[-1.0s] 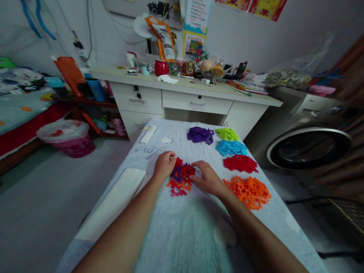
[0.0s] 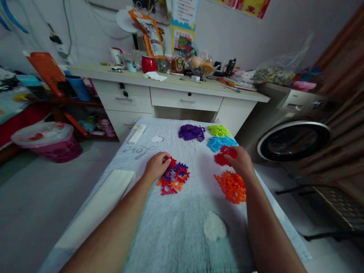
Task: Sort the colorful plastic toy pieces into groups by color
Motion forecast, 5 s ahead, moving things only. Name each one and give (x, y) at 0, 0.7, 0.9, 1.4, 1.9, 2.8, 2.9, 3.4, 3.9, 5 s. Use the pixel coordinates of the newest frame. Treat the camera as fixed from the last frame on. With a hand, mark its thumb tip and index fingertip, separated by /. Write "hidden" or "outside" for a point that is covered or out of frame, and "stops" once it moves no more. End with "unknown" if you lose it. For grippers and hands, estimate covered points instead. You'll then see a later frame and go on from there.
red square frame piece: (182, 174) (182, 174) (182, 174) (184, 174) (191, 169) (236, 155) (236, 155) hidden hidden hidden
purple square piece: (181, 168) (181, 168) (181, 168) (181, 168) (181, 168) (181, 168) (181, 168) (182, 169) (183, 167) (191, 160)
right hand: (225, 154)/(226, 149) (232, 153)/(233, 149) (203, 162)/(202, 156) (182, 182)/(182, 171) (192, 176)/(188, 165) (234, 155)/(239, 151) (234, 154)/(239, 149) (182, 176)/(181, 165) (184, 172)/(183, 166) (196, 155)/(197, 160)

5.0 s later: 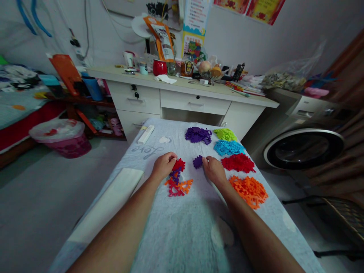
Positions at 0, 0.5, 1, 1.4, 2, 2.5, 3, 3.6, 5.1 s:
purple square piece: (198, 162) (196, 160) (196, 137) (196, 134) hidden hidden hidden hidden hidden
red triangle piece: hidden hidden hidden (179, 165) (179, 162) (181, 161) (186, 160) (204, 155) hidden
right hand: (204, 158)/(205, 163) (195, 165)/(201, 161) (195, 143)/(199, 134) (196, 139)/(198, 134) (181, 164)/(179, 161) (185, 157)/(188, 157) (189, 161)/(189, 157) (205, 158)/(205, 153) (199, 167)/(196, 160)

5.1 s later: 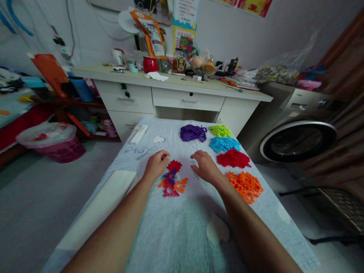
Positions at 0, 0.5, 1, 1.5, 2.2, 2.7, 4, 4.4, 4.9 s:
red triangle piece: (169, 191) (169, 191) (173, 186) (185, 168) (187, 170) (188, 172) (188, 172) (188, 171) (209, 154)
purple triangle piece: (171, 177) (171, 177) (171, 177) (179, 167) (182, 168) (182, 143) hidden hidden hidden
right hand: (193, 165)/(190, 158) (180, 181)/(178, 172) (172, 184)/(171, 177) (187, 172)/(182, 164) (178, 173)/(180, 164) (179, 148)/(180, 143) (189, 167)/(186, 160) (193, 175)/(189, 172) (211, 160)/(209, 154)

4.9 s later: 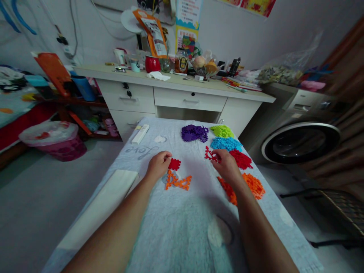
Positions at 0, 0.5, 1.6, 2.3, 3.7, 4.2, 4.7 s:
red triangle piece: (210, 155) (241, 152) hidden hidden hidden hidden hidden
red solid square piece: (175, 164) (175, 164) (175, 164) (175, 164) (174, 163) (183, 164) (184, 166)
right hand: (213, 161)/(211, 154) (241, 155)/(242, 152) (241, 158)/(240, 157) (212, 159)/(211, 157) (177, 169)/(174, 163) (188, 159)/(185, 163) (183, 172)/(185, 166)

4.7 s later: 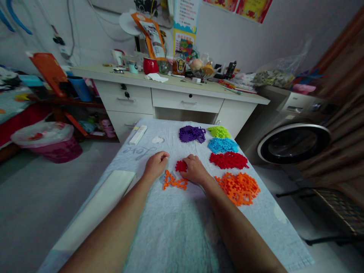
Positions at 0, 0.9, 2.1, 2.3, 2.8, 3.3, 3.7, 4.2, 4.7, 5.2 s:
red solid square piece: (181, 166) (232, 155) hidden hidden hidden hidden hidden hidden hidden hidden
orange triangle piece: (181, 184) (181, 184) (181, 184) (181, 184) (181, 184) (181, 184) (181, 183) (182, 184) (241, 175) (245, 179)
right hand: (181, 172)/(182, 166) (234, 159)/(231, 151) (230, 157)/(222, 153) (230, 157)/(222, 154) (230, 157)/(223, 155) (210, 162)/(205, 158) (178, 192)/(178, 177) (184, 189)/(182, 182) (239, 178)/(236, 171) (241, 178)/(238, 171)

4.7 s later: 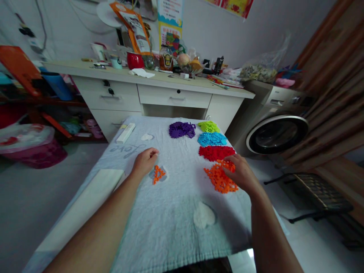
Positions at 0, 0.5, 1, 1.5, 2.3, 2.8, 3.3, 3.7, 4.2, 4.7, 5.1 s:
orange triangle piece: (158, 175) (158, 175) (158, 175) (160, 175) (168, 176) (224, 162) (232, 168) hidden hidden hidden hidden
left hand: (157, 155)/(159, 154) (156, 155)/(159, 154) (156, 155)/(159, 154) (156, 155)/(159, 154) (156, 155)/(159, 154) (157, 155)/(159, 154) (157, 155)/(159, 154) (156, 155)/(159, 154) (157, 156)/(159, 154) (163, 157)/(163, 155) (190, 182)/(188, 159)
right hand: (225, 168)/(223, 161) (226, 168)/(224, 161) (158, 185)/(156, 170) (153, 180)/(155, 172) (168, 179)/(168, 175) (222, 163)/(221, 160) (229, 168)/(227, 162) (182, 180)/(179, 172) (176, 184)/(175, 176) (208, 165)/(206, 163) (241, 162)/(237, 163)

